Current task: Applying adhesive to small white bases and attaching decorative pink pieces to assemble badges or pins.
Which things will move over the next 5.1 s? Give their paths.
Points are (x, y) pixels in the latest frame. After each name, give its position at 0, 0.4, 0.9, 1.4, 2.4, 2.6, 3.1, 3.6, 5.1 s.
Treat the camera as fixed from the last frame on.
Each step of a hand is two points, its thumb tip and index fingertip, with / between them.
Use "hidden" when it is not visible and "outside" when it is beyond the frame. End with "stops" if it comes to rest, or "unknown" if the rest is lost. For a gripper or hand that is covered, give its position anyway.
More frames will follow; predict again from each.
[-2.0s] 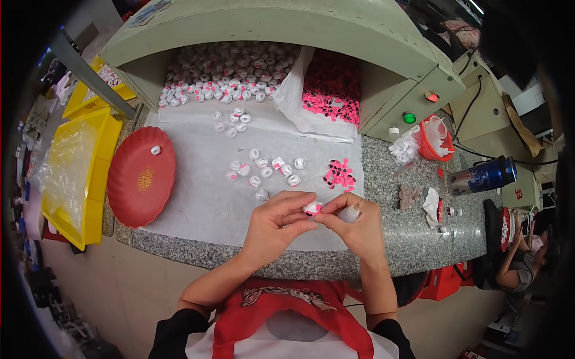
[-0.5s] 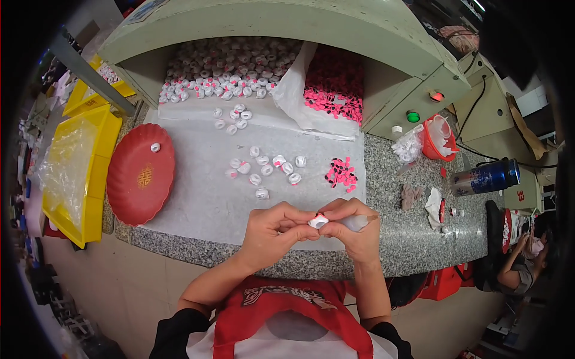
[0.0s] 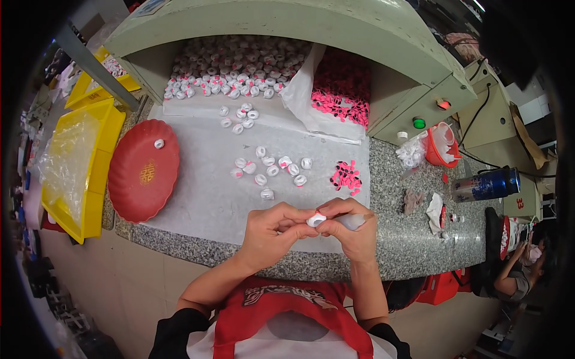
translucent glue bottle: (352, 221) (312, 209) (319, 210) (357, 240) (350, 240) (348, 242) (356, 245) (358, 242) (361, 195)
small white base: (316, 219) (279, 210) (121, 150) (141, 172) stops
small white base: (237, 173) (237, 173) (238, 174) (297, 195) (305, 199) (305, 199) (304, 199) (303, 198) (295, 201)
left hand: (309, 228)/(309, 211) (273, 218)/(272, 207) (238, 176)/(238, 161) (302, 209)/(300, 181) (307, 209)/(302, 186) (305, 209)/(303, 186) (305, 211)/(302, 186) (303, 213)/(297, 187) (294, 214)/(292, 189)
right hand: (318, 224)/(325, 212) (278, 214)/(287, 208) (302, 213)/(314, 193) (354, 241)/(364, 222) (337, 237)/(353, 224) (335, 237)/(350, 225) (341, 239)/(356, 227) (344, 237)/(357, 225) (347, 192)/(348, 188)

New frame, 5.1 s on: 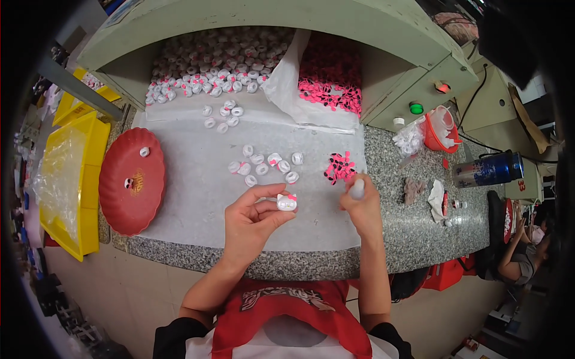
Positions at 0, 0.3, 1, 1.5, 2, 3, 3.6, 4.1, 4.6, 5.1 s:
translucent glue bottle: (358, 188) (350, 183) (349, 224) (352, 231) (414, 200) (391, 231) (365, 235) (336, 222) (316, 205) (359, 237)
small white base: (287, 203) (280, 205) (315, 226) (321, 232) (335, 225) (323, 229) (342, 255) (281, 237) (107, 170) (119, 169)
small white base: (234, 167) (234, 167) (234, 167) (234, 167) (234, 167) (234, 167) (234, 167) (234, 167) (234, 167) (294, 201)
pink and black decorative piece: hidden (330, 178) (315, 216) (316, 221) (316, 221) (320, 213) (332, 227) hidden hidden hidden
crumpled white tissue: (436, 199) (436, 199) (436, 199) (436, 199) (436, 199) (362, 208) (401, 171) stops
left hand: (286, 216)/(282, 189) (284, 215)/(281, 189) (305, 226)/(311, 205) (306, 227)/(313, 208) (306, 222)/(312, 204) (306, 211)/(318, 208) (321, 241)/(325, 226) (291, 230)/(293, 217) (199, 169)/(196, 152) (293, 211)/(286, 186)
right hand: (343, 187)/(343, 181) (334, 181)/(339, 175) (317, 221)/(324, 213) (320, 224)/(322, 214) (406, 192)/(412, 188) (367, 218)/(374, 206) (332, 241)/(339, 226) (301, 225)/(308, 216) (299, 206)/(310, 192) (348, 238)/(356, 219)

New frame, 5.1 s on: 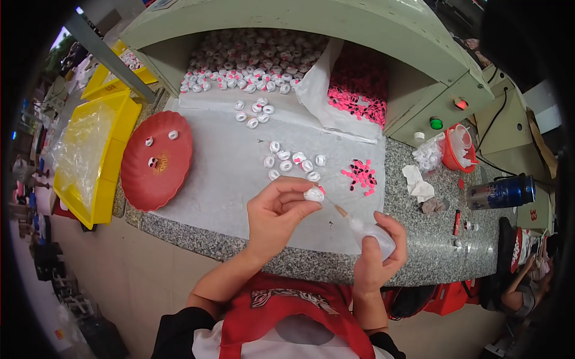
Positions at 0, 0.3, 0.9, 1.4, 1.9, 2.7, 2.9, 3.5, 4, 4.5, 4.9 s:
translucent glue bottle: (372, 237) (364, 249) (360, 251) (365, 252) (368, 253) (367, 255) (366, 254) (356, 189) (367, 227) (364, 222) (365, 233)
small white base: (314, 195) (314, 200) (316, 202) (315, 203) (316, 205) (318, 207) (318, 207) (315, 200) (319, 203) (324, 209) (331, 217)
left hand: (312, 205)/(308, 180) (315, 211)/(309, 187) (317, 213)/(312, 191) (313, 216)/(311, 191) (311, 217)/(311, 193) (315, 218)/(312, 195) (315, 217)/(312, 195) (314, 210)/(310, 187) (319, 213)/(318, 191) (316, 219)/(321, 199) (319, 222)/(328, 207)
right hand: (361, 236)/(371, 219) (354, 249)/(364, 234) (349, 245)/(359, 231) (355, 246)/(360, 234) (356, 248)/(363, 236) (358, 249)/(362, 237) (357, 247)/(362, 234) (356, 189)/(359, 186) (330, 218)/(336, 206) (327, 216)/(337, 213) (331, 224)/(338, 212)

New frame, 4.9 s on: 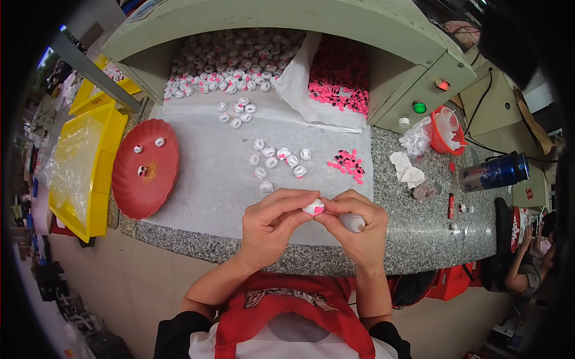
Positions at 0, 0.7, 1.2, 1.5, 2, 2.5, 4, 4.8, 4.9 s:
translucent glue bottle: (353, 223) (358, 222) (342, 222) (337, 224) (339, 226) (346, 216) (350, 250) stops
small white base: (314, 207) (321, 208) (304, 208) (304, 207) (309, 208) (307, 207) (127, 182) stops
small white base: (260, 172) (260, 172) (260, 172) (260, 172) (260, 172) (260, 172) (298, 197) stops
left hand: (306, 215)/(313, 199) (308, 212)/(312, 199) (301, 215)/(303, 204) (298, 214)/(301, 202) (293, 209)/(304, 200) (303, 217)/(303, 198) (300, 210)/(296, 187) (297, 208)/(289, 188) (297, 209)/(289, 188)
right hand: (319, 216)/(324, 203) (321, 221)/(329, 203) (304, 221)/(318, 206) (302, 219)/(316, 207) (303, 216)/(325, 202) (315, 214)/(317, 201) (340, 247)/(355, 228) (332, 241)/(342, 228) (333, 240)/(344, 228)

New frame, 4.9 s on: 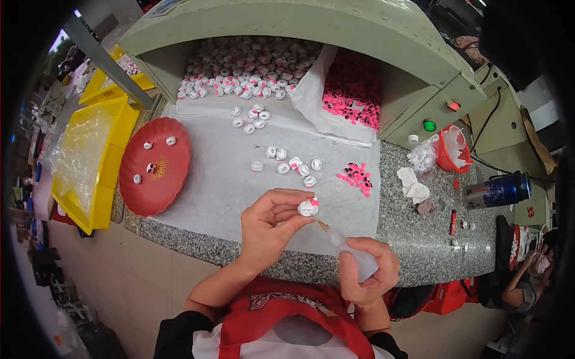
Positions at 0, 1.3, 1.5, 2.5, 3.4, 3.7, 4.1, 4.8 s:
translucent glue bottle: (355, 258) (371, 193) (351, 178) (360, 224) (355, 237) (351, 235) (352, 236) (417, 200)
small white base: (308, 207) (316, 214) (304, 211) (317, 218) (321, 221) (317, 218) (318, 218) (327, 222)
left hand: (307, 218)/(301, 198) (312, 228)/(312, 205) (304, 224)/(302, 203) (312, 227)/(314, 209) (315, 228)/(322, 210) (311, 225)/(318, 206) (313, 225)/(318, 207) (315, 220)/(327, 213)
right hand: (341, 251)/(353, 240) (360, 193)/(366, 186) (347, 181)/(354, 175) (326, 229)/(334, 223) (328, 230)/(332, 220) (326, 227)/(328, 219) (325, 228)/(329, 220) (410, 197)/(414, 196)

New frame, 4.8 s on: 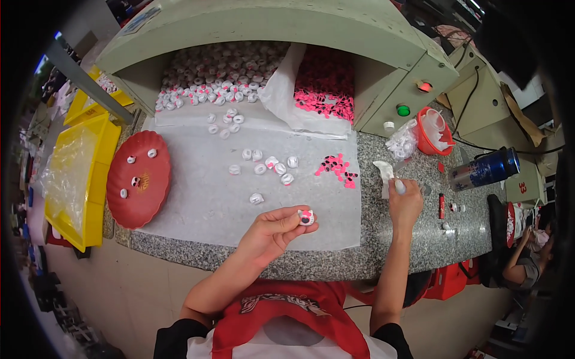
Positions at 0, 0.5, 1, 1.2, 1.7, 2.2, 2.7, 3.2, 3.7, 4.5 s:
translucent glue bottle: (400, 187) (344, 236) (351, 241) (346, 241) (347, 245) (346, 241) (384, 226) (330, 254) (405, 224) (328, 270)
small white base: (305, 217) (308, 225) (315, 231) (310, 237) (305, 222) (308, 222) (310, 223) (303, 223) (294, 224) (286, 253)
pink and black decorative piece: (305, 219) (310, 223) (314, 227) (313, 227) (310, 227) (312, 225) (314, 228) (307, 229) (299, 230) (284, 250)
crumpled white tissue: (385, 177) (302, 211) (381, 198) (381, 198) (381, 198) (381, 198) (354, 206) (280, 230) (387, 199) (383, 220)
left hand: (293, 216)/(305, 208) (293, 215)/(305, 211) (306, 236)/(307, 219) (305, 248)/(306, 230) (299, 231)/(299, 215) (299, 232)/(304, 215) (302, 230)/(308, 213) (288, 231)/(295, 217) (286, 234)/(292, 211) (267, 254)/(271, 232)
right hand: (392, 184)/(396, 183) (329, 225)/(333, 212) (314, 239)/(321, 225) (309, 245)/(314, 229) (316, 236)/(321, 223) (318, 232)/(319, 221) (358, 219)/(360, 213) (316, 242)/(306, 229) (397, 216)/(400, 200) (291, 264)/(293, 248)

